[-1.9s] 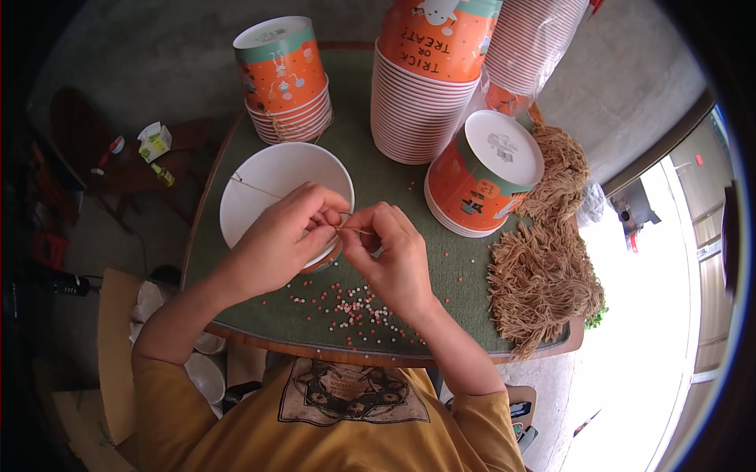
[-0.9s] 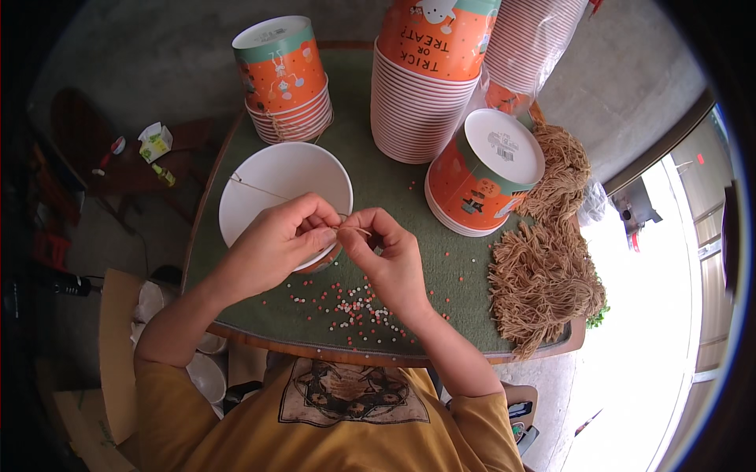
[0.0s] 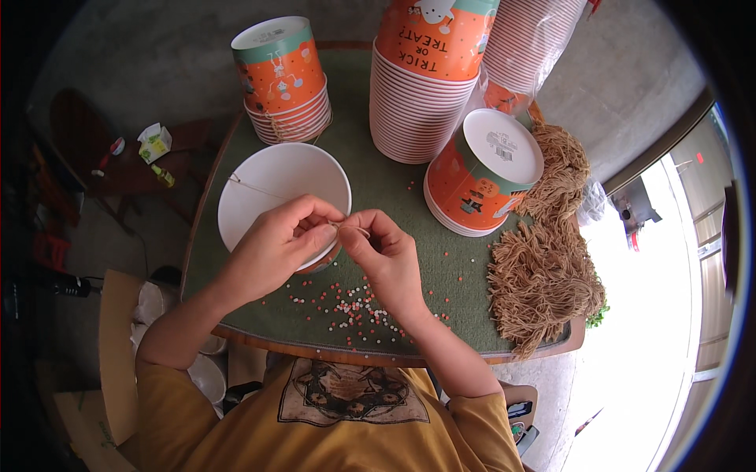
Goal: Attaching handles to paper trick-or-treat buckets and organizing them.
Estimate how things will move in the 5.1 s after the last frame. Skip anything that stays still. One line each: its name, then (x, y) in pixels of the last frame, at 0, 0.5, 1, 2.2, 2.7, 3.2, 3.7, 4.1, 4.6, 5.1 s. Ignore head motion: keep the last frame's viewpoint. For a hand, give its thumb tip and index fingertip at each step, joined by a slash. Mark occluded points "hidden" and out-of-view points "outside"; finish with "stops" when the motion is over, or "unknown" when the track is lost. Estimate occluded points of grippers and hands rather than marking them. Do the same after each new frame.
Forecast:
left hand: (324, 225)/(334, 218) (329, 235)/(331, 226) (320, 238)/(328, 218) (328, 234)/(330, 228) (325, 235)/(324, 230) (329, 231)/(328, 205) (331, 229)/(328, 203) (337, 233)/(335, 209) stops
right hand: (343, 231)/(343, 232) (344, 236)/(350, 230) (345, 235)/(349, 234) (339, 244)/(345, 240) (336, 249)/(345, 243) (343, 235)/(348, 231) (350, 237)/(350, 223) (357, 219)/(348, 230) (359, 222)/(353, 232) (366, 218)/(355, 233)

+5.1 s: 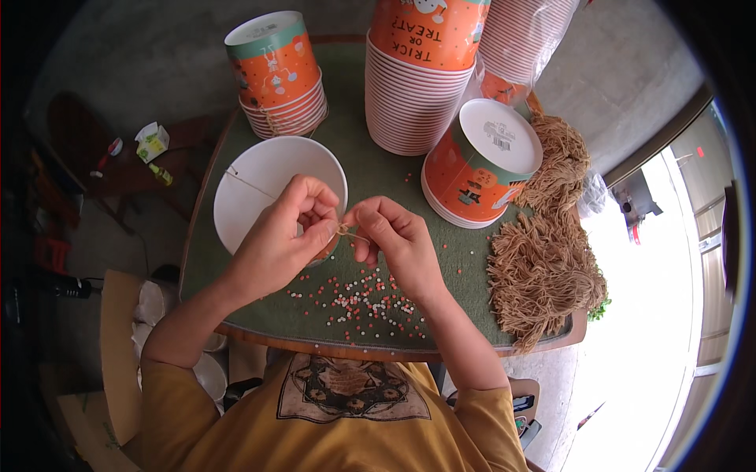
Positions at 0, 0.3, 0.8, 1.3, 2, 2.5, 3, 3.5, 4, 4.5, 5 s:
orange paper trick-or-treat bucket: (279, 192) (279, 192) (279, 192) (279, 192) (278, 194) (280, 200) (314, 177) (294, 170) (265, 161) (251, 9) (256, 28)
piece of brown twine: (273, 197) (271, 197) (272, 198) (276, 199) (266, 180) (305, 216) (330, 250) (365, 162) (326, 151) (280, 140) (293, 144)
left hand: (331, 223)/(330, 205) (329, 223)/(329, 205) (330, 225)/(327, 208) (329, 236)/(327, 222) (308, 226)/(309, 221) (303, 270)/(312, 261) (284, 237)/(293, 243) (279, 227)/(287, 227) (232, 215)/(220, 160) (245, 58)/outside (253, 50)/(216, 18)
right hand: (362, 210)/(351, 226) (346, 233)/(350, 227) (343, 234)/(349, 223) (350, 233)/(354, 232) (339, 269)/(337, 262) (329, 300)/(323, 291) (322, 315)/(314, 310) (355, 208)/(353, 193) (343, 137)/(342, 130) outside (303, 20)/(313, 24)

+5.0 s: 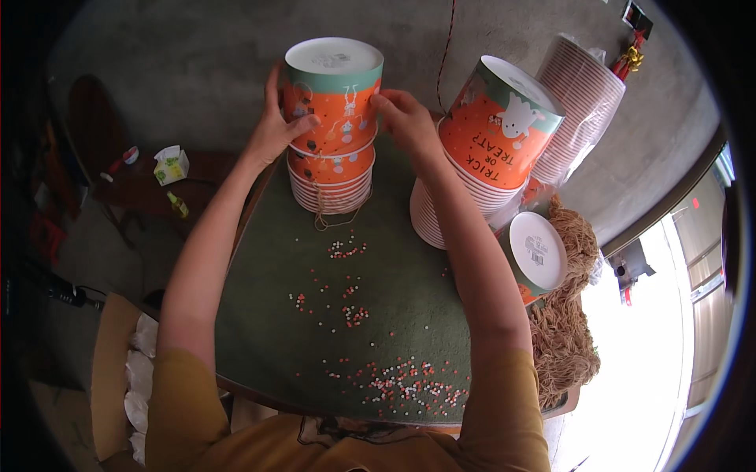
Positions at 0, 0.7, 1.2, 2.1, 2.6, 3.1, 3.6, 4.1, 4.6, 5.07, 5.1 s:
orange paper trick-or-treat bucket: (332, 98) (360, 142) stops
orange paper trick-or-treat bucket: (532, 257) (532, 257) (522, 269) (604, 247) (568, 317) (406, 303) (392, 296) (380, 294) (381, 299) stops
orange paper trick-or-treat bucket: hidden hidden hidden (545, 284) (533, 275) (524, 269) stops
piece of brown twine: hidden hidden hidden hidden hidden hidden (513, 360) (490, 345) (489, 351) stops
left hand: (321, 120)/(277, 63) (282, 165)/(255, 128) (461, 268)/(467, 266) (467, 253)/(457, 239) (411, 284)/(450, 200) (372, 318)/(377, 301) (353, 308)/(373, 280) (338, 309)/(360, 286) (370, 326)/(381, 301) (389, 336)/(404, 308) (394, 335)/(407, 309)
right hand: (375, 97)/(378, 99) (443, 237)/(457, 217) (547, 243)/(554, 239) (649, 246)/(656, 244) (603, 334)/(602, 328) (531, 328)/(533, 324) (424, 338)/(424, 336) (402, 310)/(402, 310) (409, 321)/(410, 326) (411, 330)/(422, 331) (411, 330)/(422, 331)

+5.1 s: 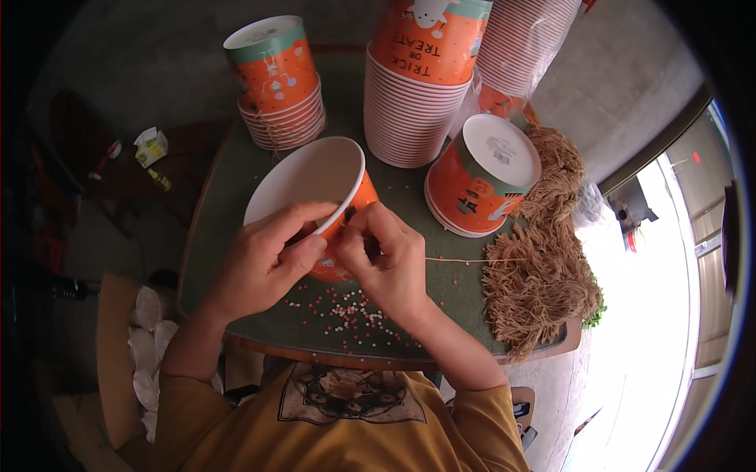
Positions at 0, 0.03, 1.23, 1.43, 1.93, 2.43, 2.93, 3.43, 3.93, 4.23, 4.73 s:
orange paper trick-or-treat bucket: (315, 203) (315, 203) (333, 208) stops
piece of brown twine: (446, 260) (447, 260) (484, 268) (492, 264) (440, 261) (479, 265) (420, 222) (481, 264) stops
left hand: (316, 238)/(329, 206) (319, 236)/(331, 207) (398, 228)/(405, 202) (398, 227)/(403, 219) (404, 223)/(407, 232) (397, 214)/(404, 221) (392, 224)/(399, 210) (387, 235)/(403, 210) (384, 231)/(384, 219) (387, 233)/(382, 223) (394, 235)/(391, 215)
right hand: (347, 235)/(358, 235) (347, 236)/(359, 235) (398, 216)/(388, 219) (405, 217)/(396, 217) (431, 183)/(420, 187) (397, 235)/(403, 236) (446, 213)/(441, 201) (403, 231)/(414, 225) (400, 234)/(410, 228) (397, 239)/(409, 233) (404, 232)/(412, 230)

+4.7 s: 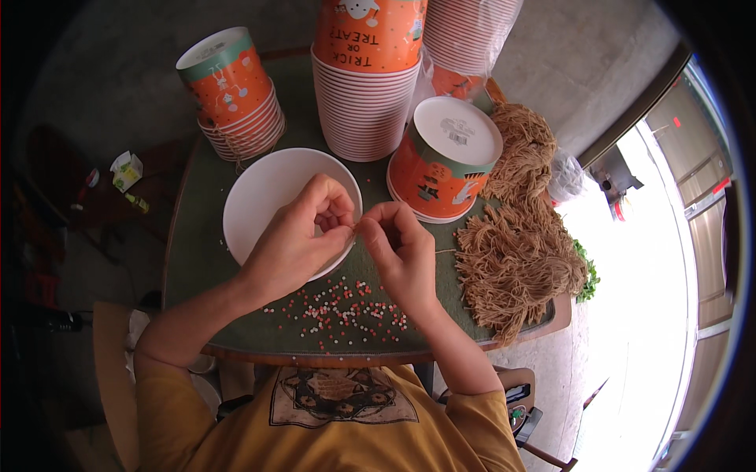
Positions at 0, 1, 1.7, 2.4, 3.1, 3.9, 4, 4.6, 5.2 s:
piece of brown twine: (443, 250) (455, 250) (449, 247) (450, 248) (447, 249) (445, 249) (446, 249) (445, 249) (416, 255)
left hand: (350, 230)/(344, 211) (357, 228)/(353, 196) (355, 229)/(354, 200) (357, 235)/(359, 205) (355, 231)/(353, 205) (353, 233)/(350, 208) (354, 233)/(351, 206) (350, 237)/(350, 220) (337, 240)/(340, 223)
right hand: (362, 226)/(370, 222) (372, 231)/(375, 221) (370, 232)/(377, 228) (368, 242)/(374, 233) (370, 243)/(372, 230) (368, 241)/(374, 232) (368, 242)/(373, 231) (376, 233)/(372, 234) (354, 260)/(357, 263)

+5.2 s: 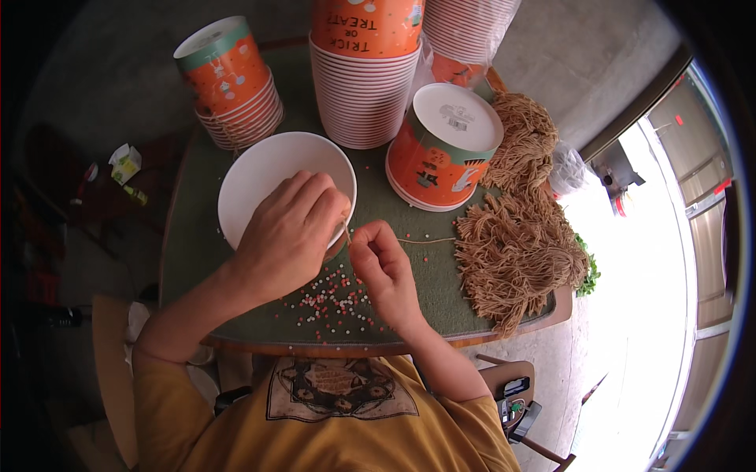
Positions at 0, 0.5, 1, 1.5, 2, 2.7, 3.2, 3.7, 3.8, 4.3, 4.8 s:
orange paper trick-or-treat bucket: (287, 196) (277, 189) (275, 191) (272, 182) (274, 205) (249, 218) (249, 218) (249, 209) (247, 208) (240, 201) (240, 202)
piece of brown twine: (413, 242) (383, 288) (363, 299) (288, 296) (345, 211) (306, 216) (314, 221) (310, 194) (304, 177) (290, 160) (295, 160)
left hand: (333, 226)/(336, 209) (250, 251)/(241, 234) (283, 258)/(290, 262) (251, 255)/(261, 255) (227, 213)/(225, 222) (333, 296)/(327, 295) (298, 308)/(289, 311) (260, 248)/(265, 235) (258, 243)/(265, 230) (254, 239)/(259, 223) (265, 239)/(277, 215)
right hand: (351, 247)/(354, 250) (316, 303)/(312, 304) (300, 315)/(303, 316) (304, 314)/(299, 303) (463, 204)/(442, 202) (359, 225)/(349, 219) (330, 301)/(331, 296) (317, 276)/(318, 273) (307, 276)/(306, 268) (292, 248)/(297, 238) (287, 241)/(295, 231)

